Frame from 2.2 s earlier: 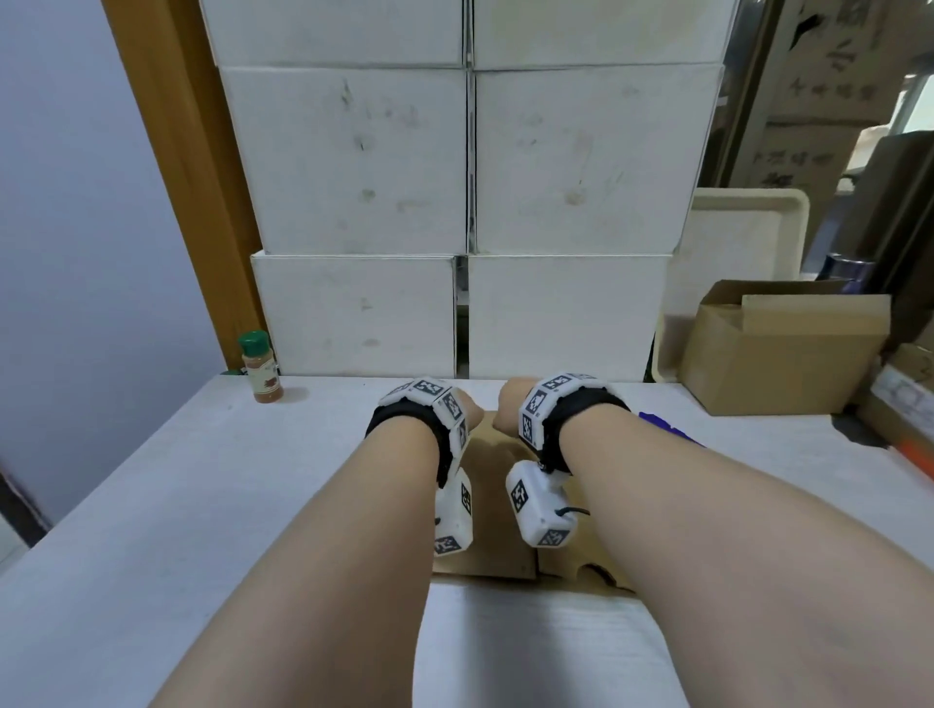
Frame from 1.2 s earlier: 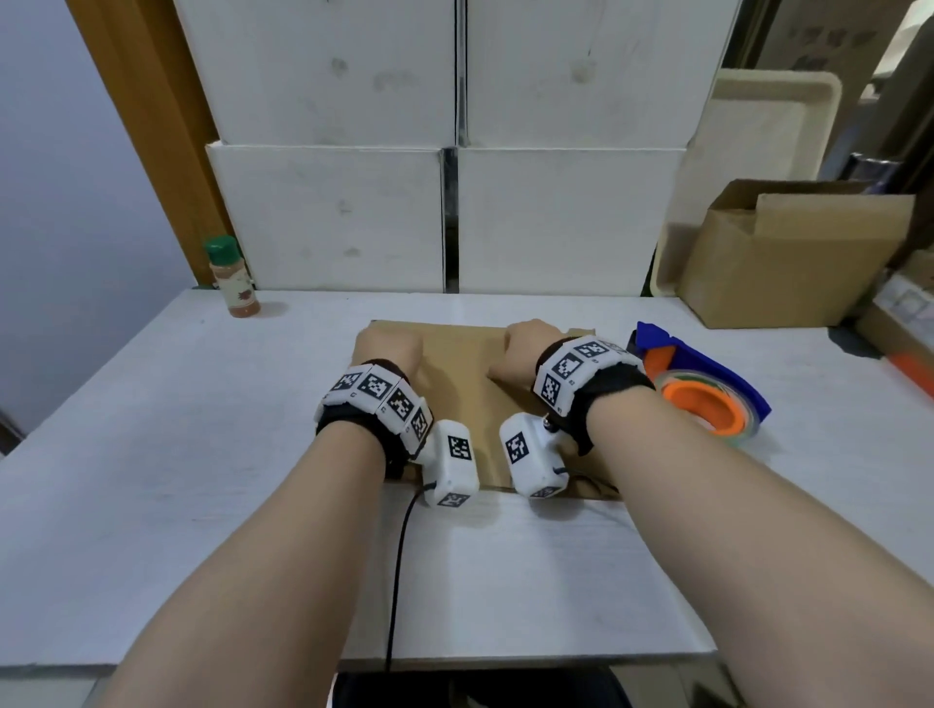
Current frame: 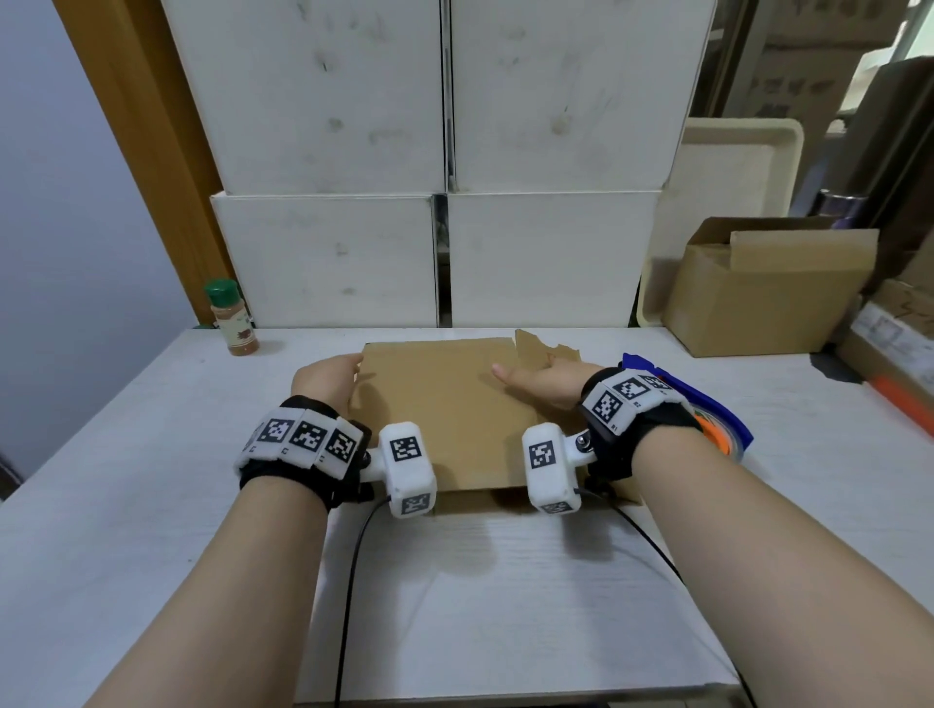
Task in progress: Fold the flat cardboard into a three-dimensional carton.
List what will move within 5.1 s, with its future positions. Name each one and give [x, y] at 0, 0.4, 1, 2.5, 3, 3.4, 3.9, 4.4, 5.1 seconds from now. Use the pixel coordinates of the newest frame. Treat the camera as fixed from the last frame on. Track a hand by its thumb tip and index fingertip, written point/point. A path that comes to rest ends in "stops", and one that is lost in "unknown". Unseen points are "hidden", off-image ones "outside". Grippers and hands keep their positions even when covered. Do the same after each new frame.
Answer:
brown cardboard carton: [455, 413] [456, 392] [460, 326] [458, 309] [459, 306] stops
left hand: [363, 361]/[357, 364] [367, 352]/[373, 357] [346, 312]/[352, 295] [353, 321]/[392, 325] [366, 355]/[398, 356] [362, 359]/[396, 364] [377, 363]/[399, 363] [337, 217]/[365, 221] [383, 179]/[343, 196]
right hand: [492, 364]/[548, 366] [489, 360]/[540, 345] [500, 299]/[530, 281] [505, 328]/[549, 279] [507, 339]/[532, 302] [506, 338]/[521, 313] [512, 338]/[520, 314] [553, 183]/[582, 183] [538, 203]/[530, 212]

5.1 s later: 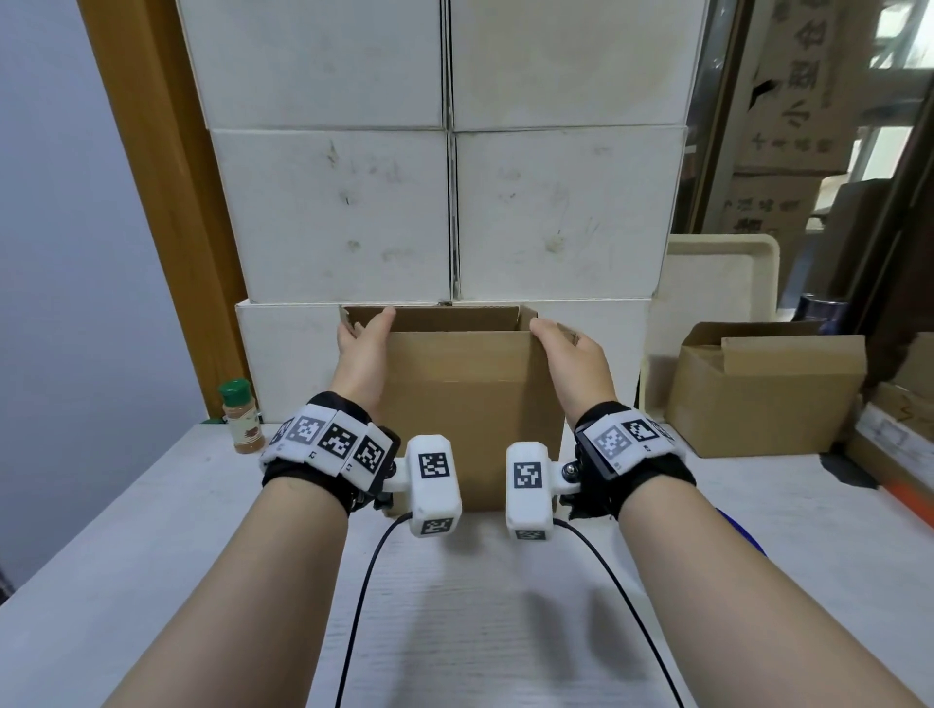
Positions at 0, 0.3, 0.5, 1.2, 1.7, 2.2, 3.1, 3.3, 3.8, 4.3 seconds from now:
brown cardboard carton: [464, 409] [462, 408] [462, 409] [460, 410] [450, 377] [439, 328] [449, 310] [464, 348] [469, 412] [473, 413]
left hand: [392, 302]/[356, 308] [390, 310]/[391, 324] [382, 315]/[389, 335] [422, 394]/[383, 382] [415, 414]/[389, 410] [311, 318]/[334, 333] [353, 293]/[359, 297] [358, 290]/[366, 299] [373, 330]/[393, 334] [381, 330]/[407, 357]
right hand: [534, 321]/[528, 326] [496, 341]/[537, 318] [503, 347]/[535, 318] [493, 425]/[517, 401] [515, 410]/[549, 399] [541, 342]/[533, 351] [548, 296]/[557, 292] [553, 292]/[552, 298] [534, 325]/[539, 338] [540, 332]/[551, 322]

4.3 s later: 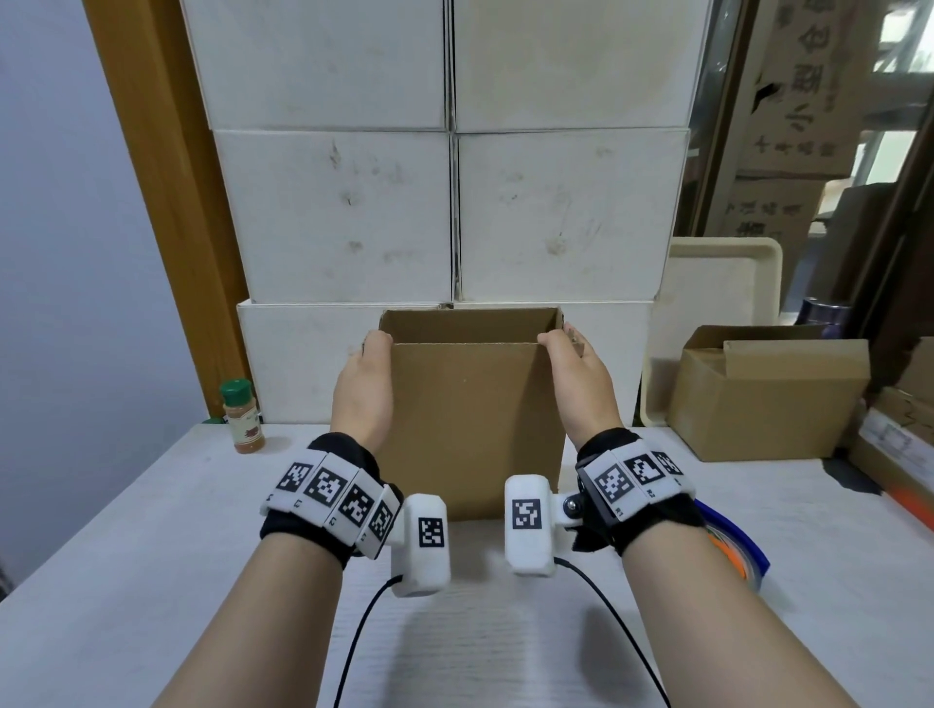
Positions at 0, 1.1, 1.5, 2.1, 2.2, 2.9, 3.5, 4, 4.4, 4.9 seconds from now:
brown cardboard carton: [473, 415] [466, 433] [472, 434] [470, 435] [471, 436] [472, 432] [472, 434] [470, 442] stops
left hand: [381, 331]/[408, 358] [387, 372]/[376, 340] [398, 379]/[425, 351] [402, 391]/[419, 353] [410, 385]/[425, 365] [405, 371]/[409, 382] [412, 354]/[420, 369] [412, 390]/[381, 361] [411, 395]/[376, 347] [400, 399]/[426, 387]
right hand: [541, 334]/[553, 324] [541, 370]/[538, 358] [531, 369]/[530, 349] [527, 371]/[533, 340] [524, 370]/[531, 339] [540, 369]/[521, 368] [537, 354]/[559, 405] [522, 383]/[544, 363] [522, 385]/[548, 339] [513, 379]/[510, 383]

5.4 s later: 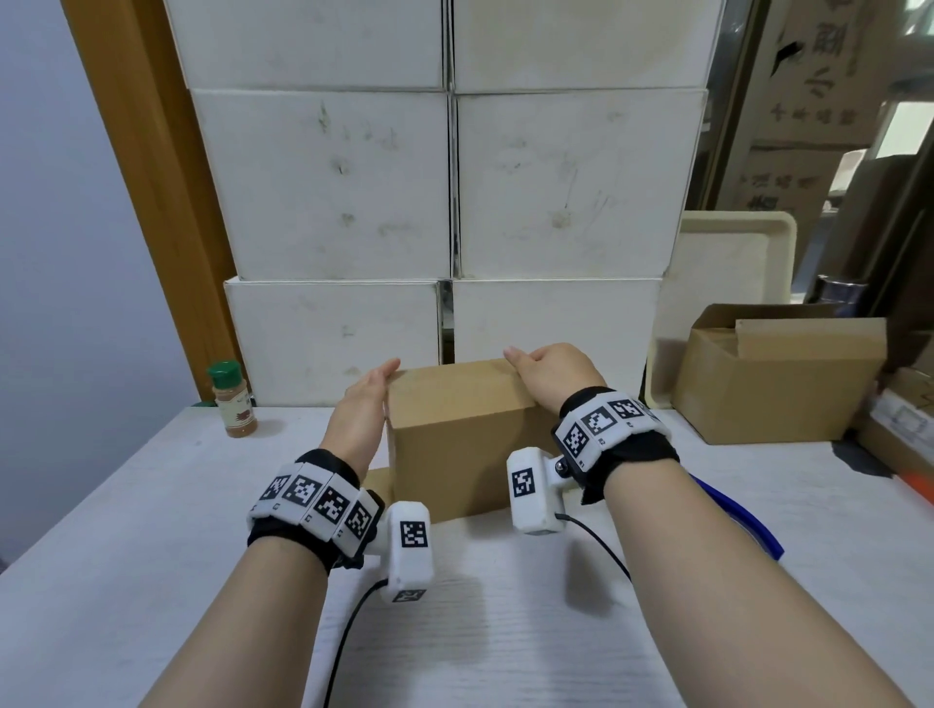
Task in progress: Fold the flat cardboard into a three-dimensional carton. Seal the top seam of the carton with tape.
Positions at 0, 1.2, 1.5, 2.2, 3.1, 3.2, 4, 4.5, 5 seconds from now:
brown cardboard carton: [467, 436] [482, 486] [482, 486] [505, 489] [503, 494] [504, 493] [503, 494] [508, 496] [513, 505]
blue and orange tape dispenser: [737, 521] [737, 521] [737, 521] [737, 521] [737, 521] [737, 521] [684, 513] [657, 457] [555, 321]
left hand: [382, 367]/[411, 358] [463, 426]/[467, 401] [462, 424]/[468, 380] [451, 415]/[480, 402] [526, 413]/[530, 382] [525, 412]/[532, 387] stops
right hand: [511, 347]/[521, 386] [497, 381]/[498, 369] [494, 376]/[514, 371] [499, 394]/[511, 367] [536, 379]/[519, 372] [577, 379]/[561, 366] [684, 510]/[685, 520] [679, 450]/[674, 459] [597, 311]/[567, 287]

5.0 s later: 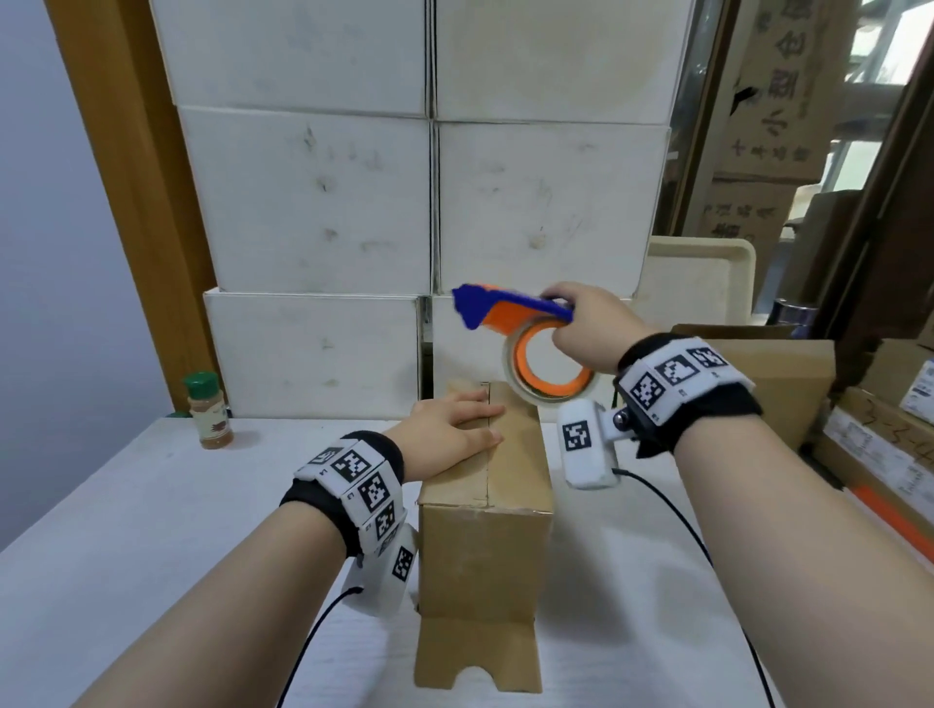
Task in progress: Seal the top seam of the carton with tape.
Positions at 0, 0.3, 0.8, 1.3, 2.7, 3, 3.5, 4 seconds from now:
blue and orange tape dispenser: [525, 339] [498, 357] [491, 361] [491, 364] [482, 370] stops
left hand: [500, 428]/[506, 403] [505, 429]/[505, 403] [432, 404]/[445, 389] [417, 376]/[434, 397] [427, 405]/[435, 404] [440, 402]/[444, 407] [448, 418]/[447, 422] [424, 424]/[436, 425]
right hand: [566, 330]/[540, 306] [541, 333]/[488, 313] [530, 337]/[481, 319] [530, 339]/[479, 316] [515, 344]/[471, 321] stops

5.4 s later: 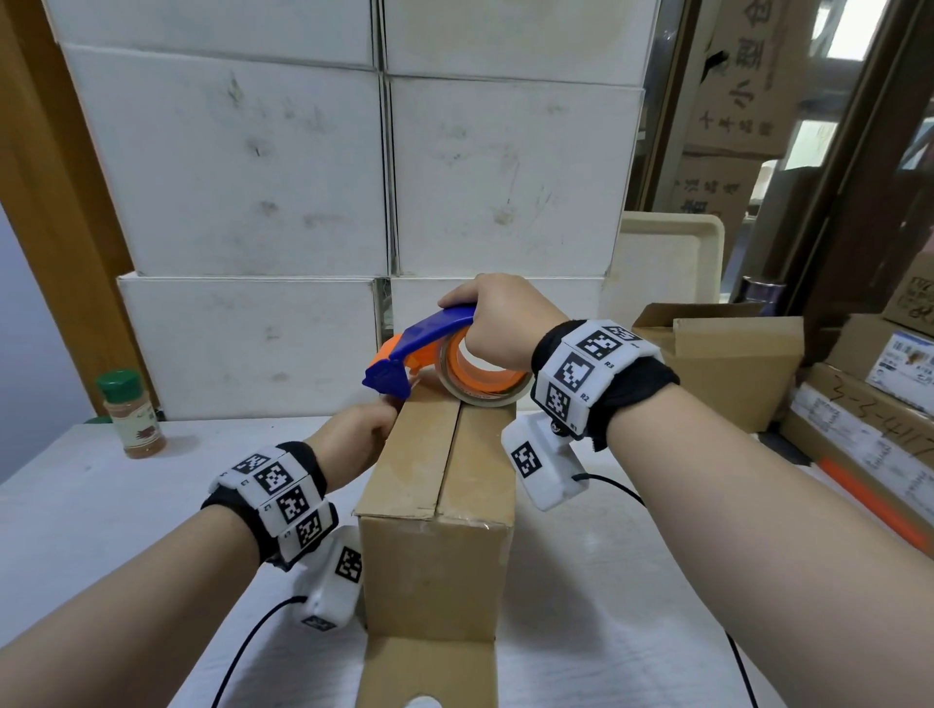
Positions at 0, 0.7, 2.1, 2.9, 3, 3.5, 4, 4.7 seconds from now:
brown cardboard carton: [436, 524] [436, 524] [436, 524] [433, 556] [433, 557] [442, 561] [425, 559] [404, 556]
blue and orange tape dispenser: [448, 358] [438, 362] [435, 365] [467, 370] [468, 369] [516, 377] [496, 375] [541, 366]
left hand: [398, 430]/[393, 419] [393, 409]/[407, 399] [376, 436]/[383, 430] [450, 437]/[432, 422] [448, 440]/[436, 420] [437, 441]/[442, 407] [450, 391]/[420, 375] [443, 428]/[386, 369]
right hand: [478, 330]/[435, 301] [465, 333]/[416, 307] [462, 333]/[412, 316] [497, 329]/[441, 314] [506, 326]/[450, 314] [556, 345]/[501, 316] [534, 339]/[480, 316] [571, 335]/[521, 305]

